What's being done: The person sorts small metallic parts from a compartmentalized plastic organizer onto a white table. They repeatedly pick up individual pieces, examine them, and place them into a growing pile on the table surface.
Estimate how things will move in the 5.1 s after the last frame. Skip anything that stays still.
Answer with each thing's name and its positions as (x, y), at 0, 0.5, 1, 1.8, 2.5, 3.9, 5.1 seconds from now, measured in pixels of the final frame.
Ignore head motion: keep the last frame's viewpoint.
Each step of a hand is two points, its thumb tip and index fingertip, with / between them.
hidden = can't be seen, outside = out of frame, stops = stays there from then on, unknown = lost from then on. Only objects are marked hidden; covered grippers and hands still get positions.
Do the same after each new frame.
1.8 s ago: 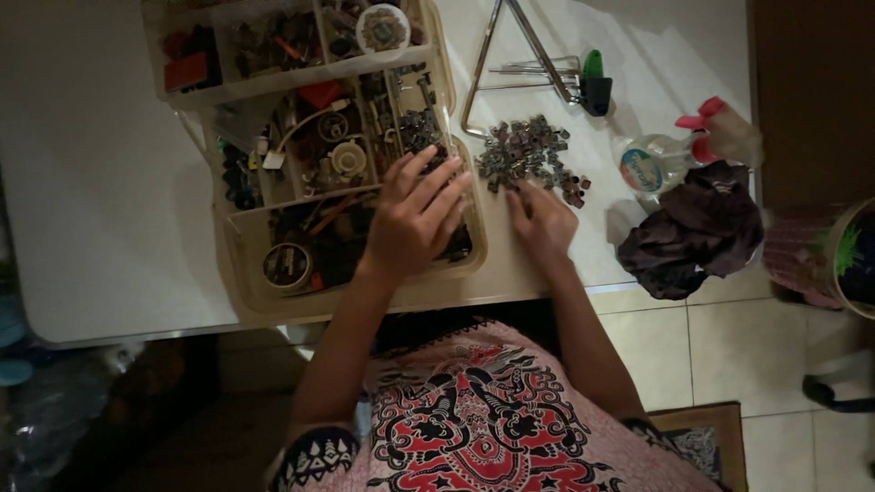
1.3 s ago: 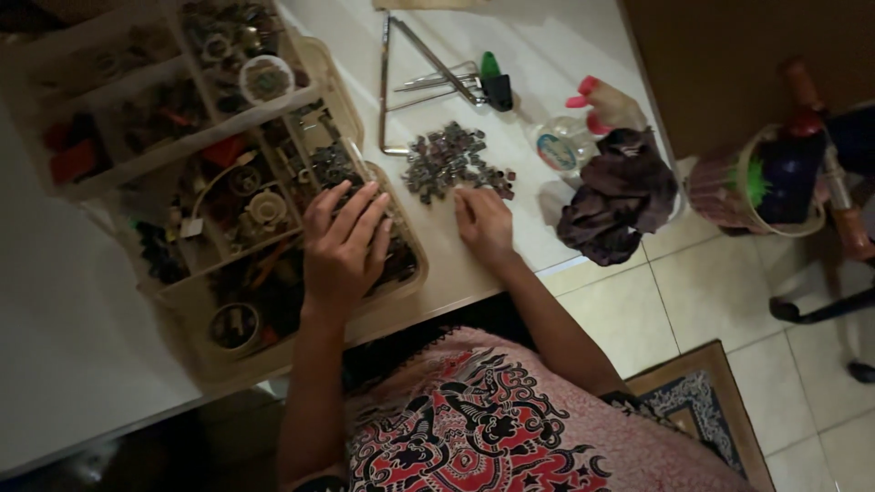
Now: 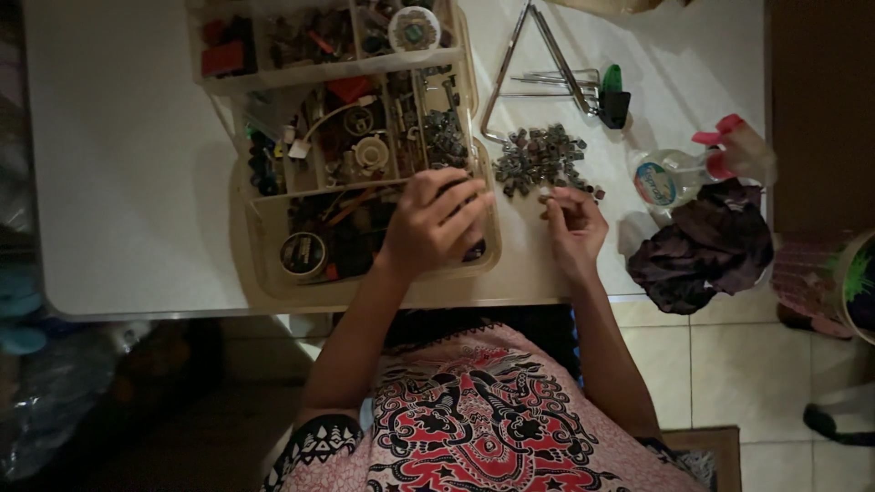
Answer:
small silver metal clip: (544, 195) (500, 211) (441, 174) hidden hidden hidden hidden
left hand: (479, 214)/(486, 195) (480, 223)/(487, 209) (439, 178)/(432, 166) (420, 178)/(447, 154) (433, 177)/(438, 150) (477, 197)/(479, 173) (483, 203)/(487, 179)
right hand: (552, 202)/(558, 190) (509, 219)/(520, 210) (530, 215)/(538, 204) (532, 224)/(539, 212) (531, 224)/(538, 210) (577, 216)/(582, 207) (573, 213)/(580, 195)

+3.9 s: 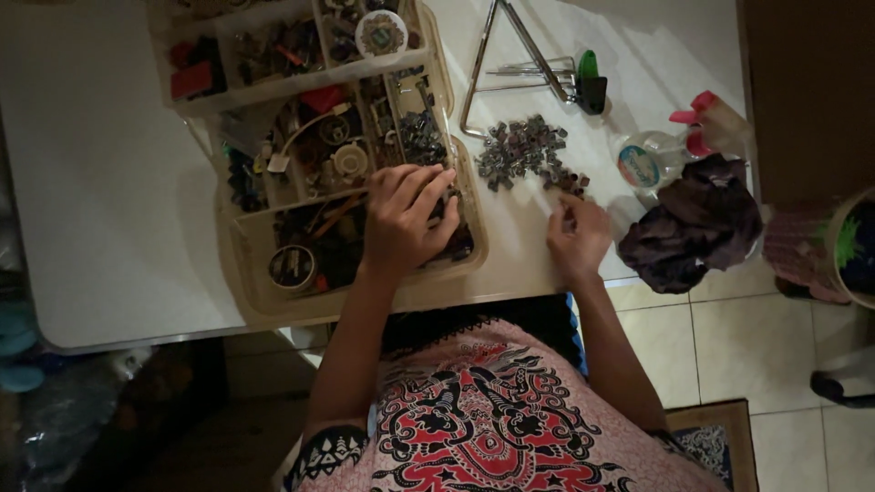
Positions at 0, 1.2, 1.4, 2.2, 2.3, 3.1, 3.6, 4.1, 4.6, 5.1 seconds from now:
small silver metal clip: hidden hidden hidden hidden hidden (559, 202) (540, 212) (477, 213) (457, 206) (424, 173)
left hand: (450, 197)/(449, 173) (456, 203)/(457, 179) (456, 204)/(457, 178) (458, 209)/(459, 181) (457, 208)/(458, 181) (457, 213)/(459, 184) (457, 209)/(456, 184) (470, 234)/(475, 214) (460, 218)/(450, 204) (422, 185)/(418, 165)
right hand: (557, 207)/(561, 197) (553, 204)/(558, 186) (555, 204)/(556, 188) (563, 208)/(563, 201) (560, 208)/(565, 201) (561, 212)/(567, 198) (542, 214)/(562, 206) (477, 225)/(502, 198) (462, 222)/(484, 205) (508, 228)/(521, 225)

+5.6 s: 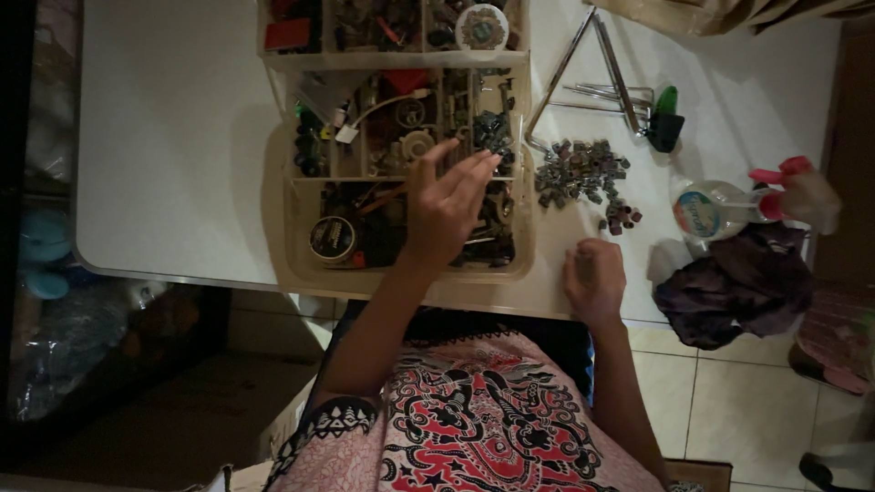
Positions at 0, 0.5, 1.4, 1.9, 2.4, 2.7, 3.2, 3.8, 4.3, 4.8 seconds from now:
small silver metal clip: hidden hidden hidden (591, 209) (528, 191) (521, 195) (488, 183) (480, 174) hidden hidden
left hand: (486, 173)/(494, 152) (489, 177)/(499, 156) (494, 183)/(503, 164) (495, 187)/(506, 171) (502, 202)/(515, 186) (508, 202)/(512, 190) (489, 183)/(480, 173) (478, 176)/(472, 165) (453, 193)/(480, 169) (493, 189)/(500, 167)
right hand: (570, 252)/(581, 247) (598, 240)/(608, 232) (600, 237)/(601, 220) (589, 226)/(589, 211) (532, 204)/(542, 188) (525, 205)/(542, 193) (518, 209)/(523, 200) (511, 210)/(513, 202) (551, 231)/(555, 225) (585, 241)/(588, 233)

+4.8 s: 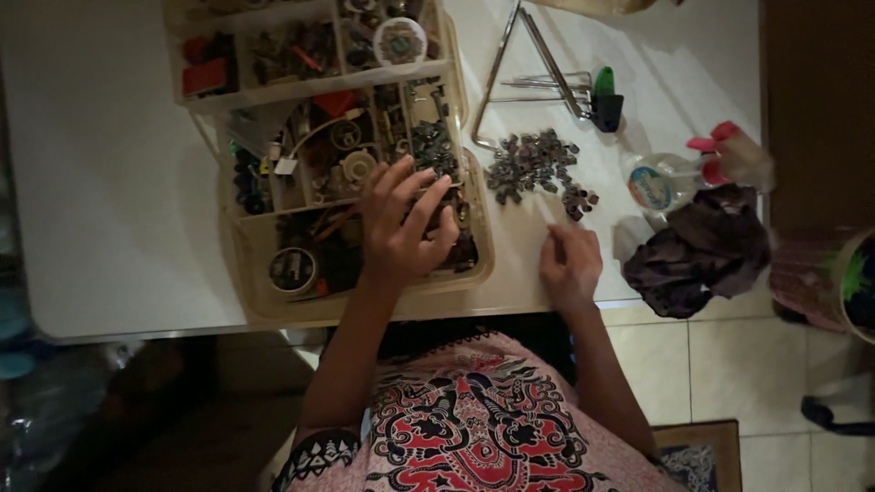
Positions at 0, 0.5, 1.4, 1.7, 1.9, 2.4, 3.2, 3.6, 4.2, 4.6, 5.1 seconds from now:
small silver metal clip: hidden hidden hidden (559, 204) (543, 205) (478, 222) (434, 179) hidden hidden hidden hidden
left hand: (442, 203)/(444, 181) (445, 209)/(447, 183) (445, 206)/(451, 184) (452, 207)/(459, 187) (460, 213)/(463, 196) (472, 231)/(470, 214) (426, 193)/(428, 170) (432, 196)/(442, 177) (436, 197)/(444, 183) (435, 203)/(443, 188) (436, 208)/(444, 193)
right hand: (551, 237)/(551, 229) (560, 208)/(582, 185) (559, 211)/(571, 187) (559, 213)/(563, 203) (544, 210)/(548, 204) (480, 224)/(488, 213) (563, 257)/(566, 248) (587, 253)/(593, 245) (561, 231)/(575, 220) (554, 228)/(563, 220) (556, 221)/(556, 214)

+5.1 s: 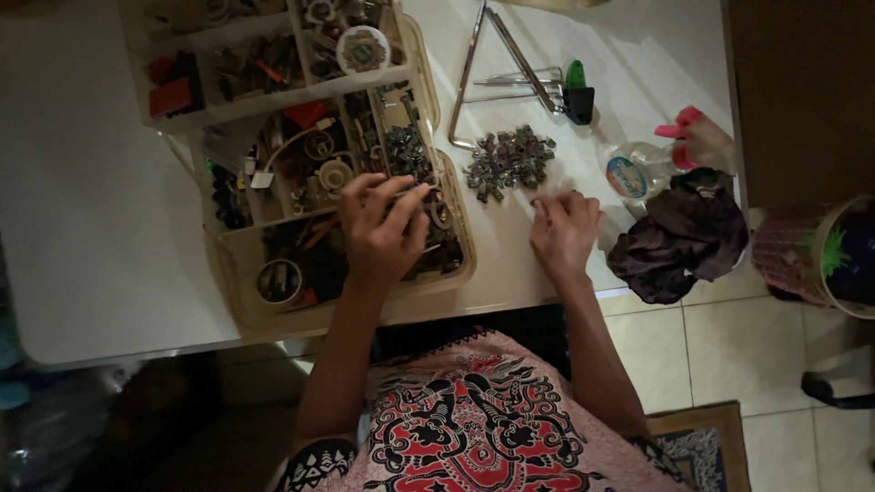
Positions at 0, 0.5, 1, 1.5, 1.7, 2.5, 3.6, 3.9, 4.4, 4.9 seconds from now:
small silver metal clip: (533, 204) (458, 214) (449, 209) (400, 187) (402, 185) hidden hidden hidden hidden hidden
left hand: (414, 202)/(421, 187) (450, 229)/(439, 215) (440, 225)/(432, 211) (399, 193)/(390, 182) (398, 193)/(392, 182) (420, 195)/(416, 180) (421, 199)/(423, 187) stops
right hand: (540, 207)/(540, 200) (466, 214)/(462, 204) (461, 211)/(455, 201) (547, 221)/(560, 197) (572, 236)/(586, 214) (569, 240)/(592, 222) (575, 226)/(585, 216) (579, 222)/(588, 208) (586, 227)/(586, 209) (560, 219)/(577, 204)

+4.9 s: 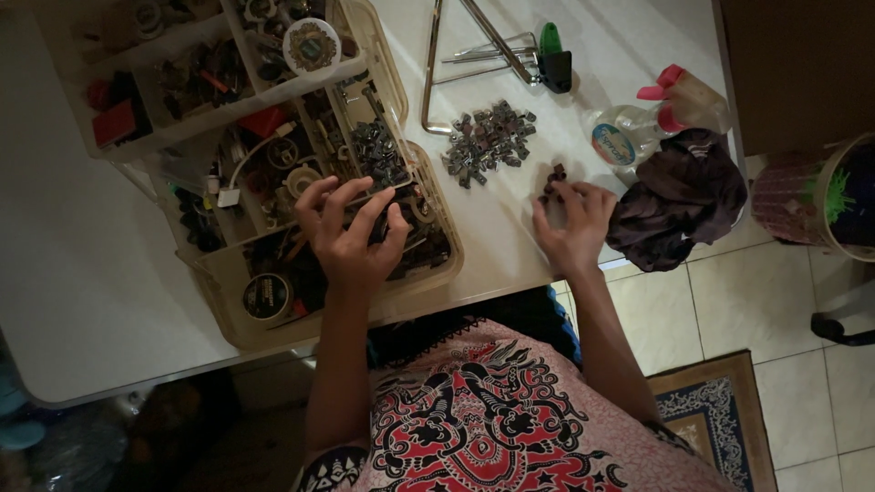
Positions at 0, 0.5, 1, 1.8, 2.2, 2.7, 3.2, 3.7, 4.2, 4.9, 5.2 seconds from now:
small silver metal clip: hidden hidden hidden (475, 183) (473, 192) (428, 218) (375, 204) (358, 191) hidden hidden hidden
left hand: (388, 207)/(389, 193) (389, 209)/(390, 195) (406, 217)/(403, 200) (414, 234)/(407, 223) (414, 233)/(409, 222) (405, 234)/(410, 219) (360, 200)/(363, 199) (357, 196)/(348, 187) (339, 207)/(349, 178) (337, 211)/(354, 186) (344, 211)/(356, 186)
right hand: (539, 203)/(554, 186) (543, 199)/(567, 170) (540, 198)/(563, 167) (478, 192)/(477, 179) (478, 199)/(481, 188) (439, 221)/(451, 209) (465, 203)/(467, 194) (487, 214)/(491, 207) (481, 216)/(485, 205) (479, 217)/(480, 207) (479, 212)/(477, 201)

